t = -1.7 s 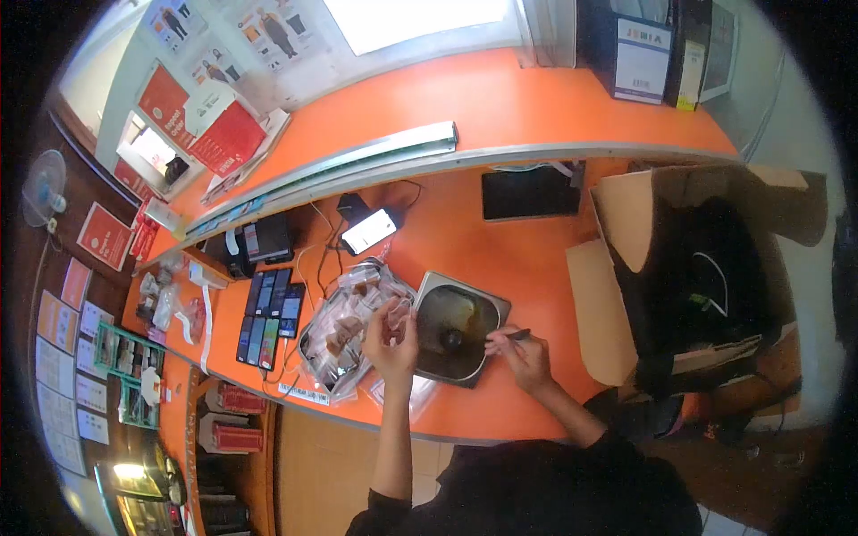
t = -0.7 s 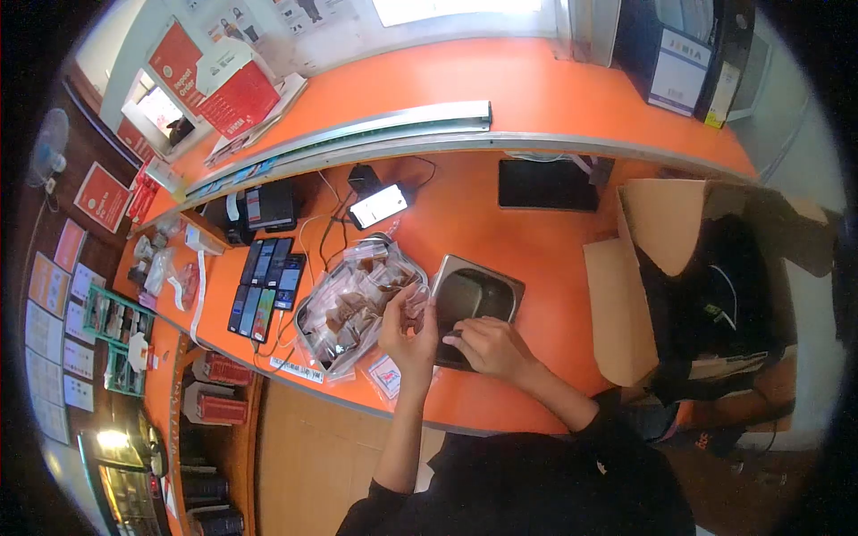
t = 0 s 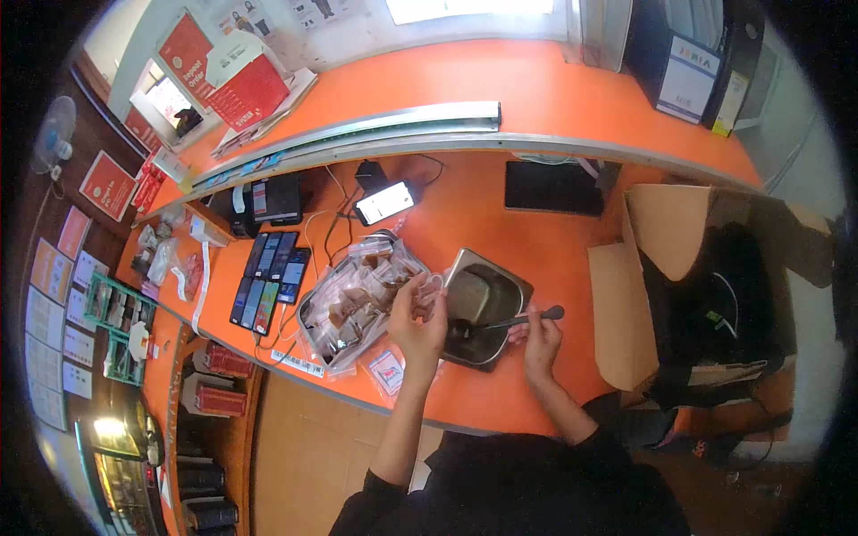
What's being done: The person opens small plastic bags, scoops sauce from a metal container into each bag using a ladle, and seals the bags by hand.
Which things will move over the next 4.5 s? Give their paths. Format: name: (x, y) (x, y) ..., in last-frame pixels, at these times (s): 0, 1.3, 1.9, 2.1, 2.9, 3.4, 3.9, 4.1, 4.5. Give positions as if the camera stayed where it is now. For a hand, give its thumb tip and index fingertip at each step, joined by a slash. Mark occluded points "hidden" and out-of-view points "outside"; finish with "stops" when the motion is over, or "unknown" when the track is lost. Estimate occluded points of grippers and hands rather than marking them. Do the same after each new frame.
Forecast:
black ladle: (504, 323) (403, 324) (487, 272) (493, 318) (482, 325) (470, 336) (495, 319) (499, 315) (478, 270)
small clear sauce bag: (425, 297) (399, 292) (402, 289) (399, 290) (407, 292) (417, 295) (412, 294) (411, 293) (403, 292)
left hand: (441, 291)/(423, 274) (423, 279)/(398, 270) (422, 287)/(393, 268) (420, 286)/(392, 266) (427, 288)/(401, 266) (434, 289)/(410, 270) (429, 290)/(406, 273) (428, 287)/(406, 272) (414, 289)/(394, 275)
right hand: (533, 307)/(518, 319) (412, 347)/(410, 331) (547, 261)/(518, 266) (519, 303)/(503, 313) (500, 314)/(492, 320) (474, 337)/(478, 333) (523, 298)/(509, 315) (538, 293)/(520, 307) (525, 252)/(499, 262)

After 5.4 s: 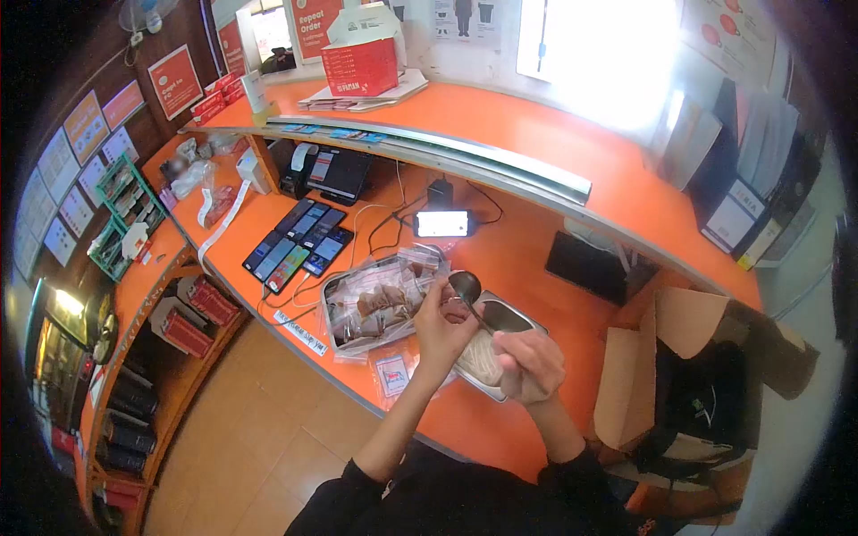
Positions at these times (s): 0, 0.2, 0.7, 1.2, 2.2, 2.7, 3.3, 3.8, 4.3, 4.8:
black ladle: (489, 330) (540, 308) (518, 338) (511, 319) stops
small clear sauce bag: (454, 310) (460, 304) (461, 297) (486, 307) (388, 337) hidden hidden hidden hidden hidden
stack of small empty zip bags: (446, 379) (446, 379) (446, 379) (446, 379) (446, 379) (431, 367) (423, 378) (414, 384) (401, 390) (412, 390)
left hand: (479, 306)/(454, 277) (482, 307)/(459, 276) (479, 299)/(462, 288) (488, 302)/(478, 292) (377, 321)/(378, 322) (405, 373)/(398, 359) (392, 400)/(375, 384) (400, 406)/(391, 392) stops
right hand: (489, 358)/(501, 333) (579, 319)/(557, 309) (539, 324)/(527, 334) (498, 301)/(506, 286) (438, 349)/(442, 347) (459, 367)/(459, 344) (429, 378)/(437, 356) (421, 390)/(427, 374) (406, 398)/(411, 382) (412, 393)/(417, 380)

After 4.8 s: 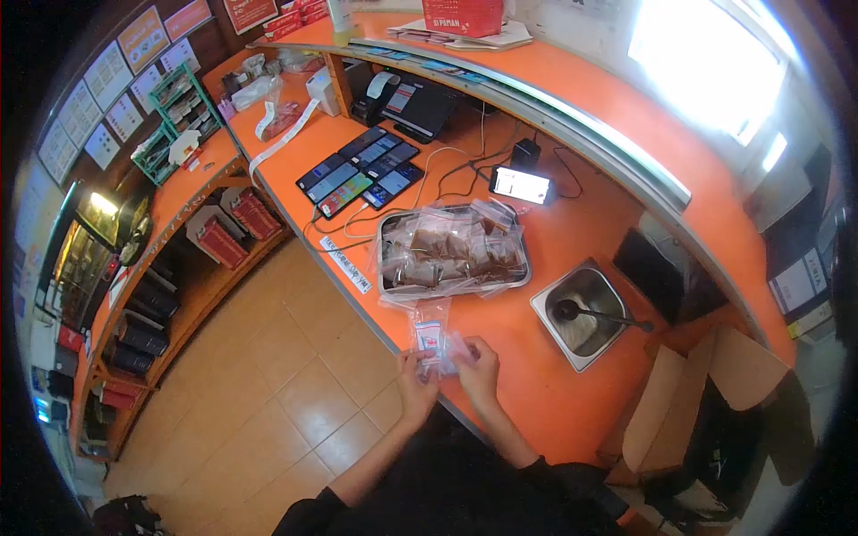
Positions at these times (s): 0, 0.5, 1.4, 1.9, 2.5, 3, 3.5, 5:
stack of small empty zip bags: (452, 352) (470, 355) (471, 358) (493, 366) (520, 367) (520, 347) (523, 350) (505, 350)
clear packaging bag with printed label: (428, 336) (445, 341) (445, 341) (445, 341) (462, 329) (477, 343) (479, 340) (506, 346)
left hand: (433, 368)/(431, 354) (478, 365)/(463, 333) (453, 343)/(468, 337) (491, 348)/(493, 334) (481, 322)/(445, 303) (489, 354)/(478, 322) (497, 357)/(481, 318) (515, 355)/(503, 328)
right hand: (452, 356)/(460, 344) (481, 362)/(484, 348) (464, 365)/(479, 334) (489, 371)/(487, 357) (520, 363)/(521, 354) (523, 344)/(525, 330) (527, 346)/(527, 332) (519, 355)/(519, 341)

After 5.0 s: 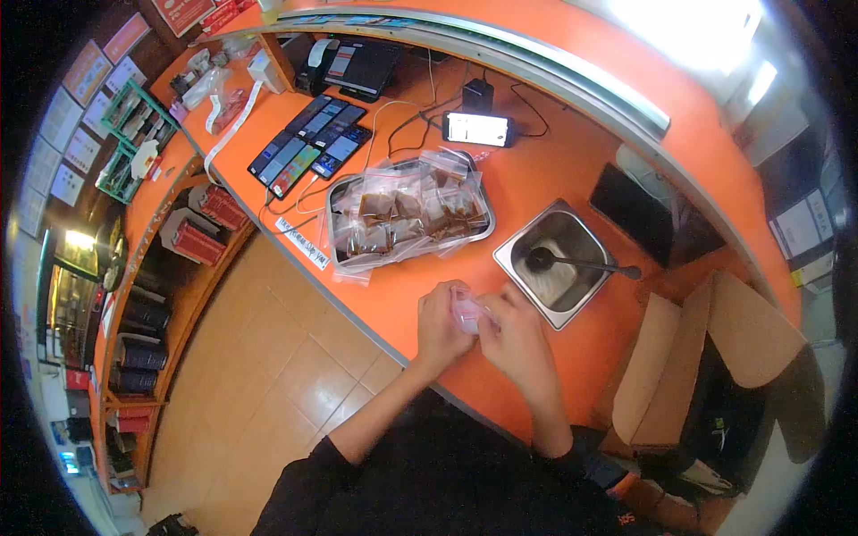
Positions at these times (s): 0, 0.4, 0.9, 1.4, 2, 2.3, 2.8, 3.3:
stack of small empty zip bags: (468, 314) (469, 317) (468, 317) (456, 335) (462, 338) (464, 345) (458, 346) (528, 360)
clear packaging bag with printed label: (464, 312) (467, 315) (465, 312) (456, 325) (461, 329) (462, 336) (462, 339) (520, 353)
left hand: (482, 317)/(463, 290) (486, 327)/(469, 290) (489, 314)/(460, 277) (452, 297)/(453, 296) (459, 308)/(458, 307) (463, 317)/(462, 317) (453, 305)/(453, 305) (472, 337)/(477, 323)
right hand: (481, 320)/(479, 304) (479, 323)/(476, 308) (472, 320)/(476, 310) (467, 311)/(470, 305) (469, 316)/(474, 314) (468, 322)/(475, 319) (490, 359)/(497, 361) (521, 367)/(533, 386)

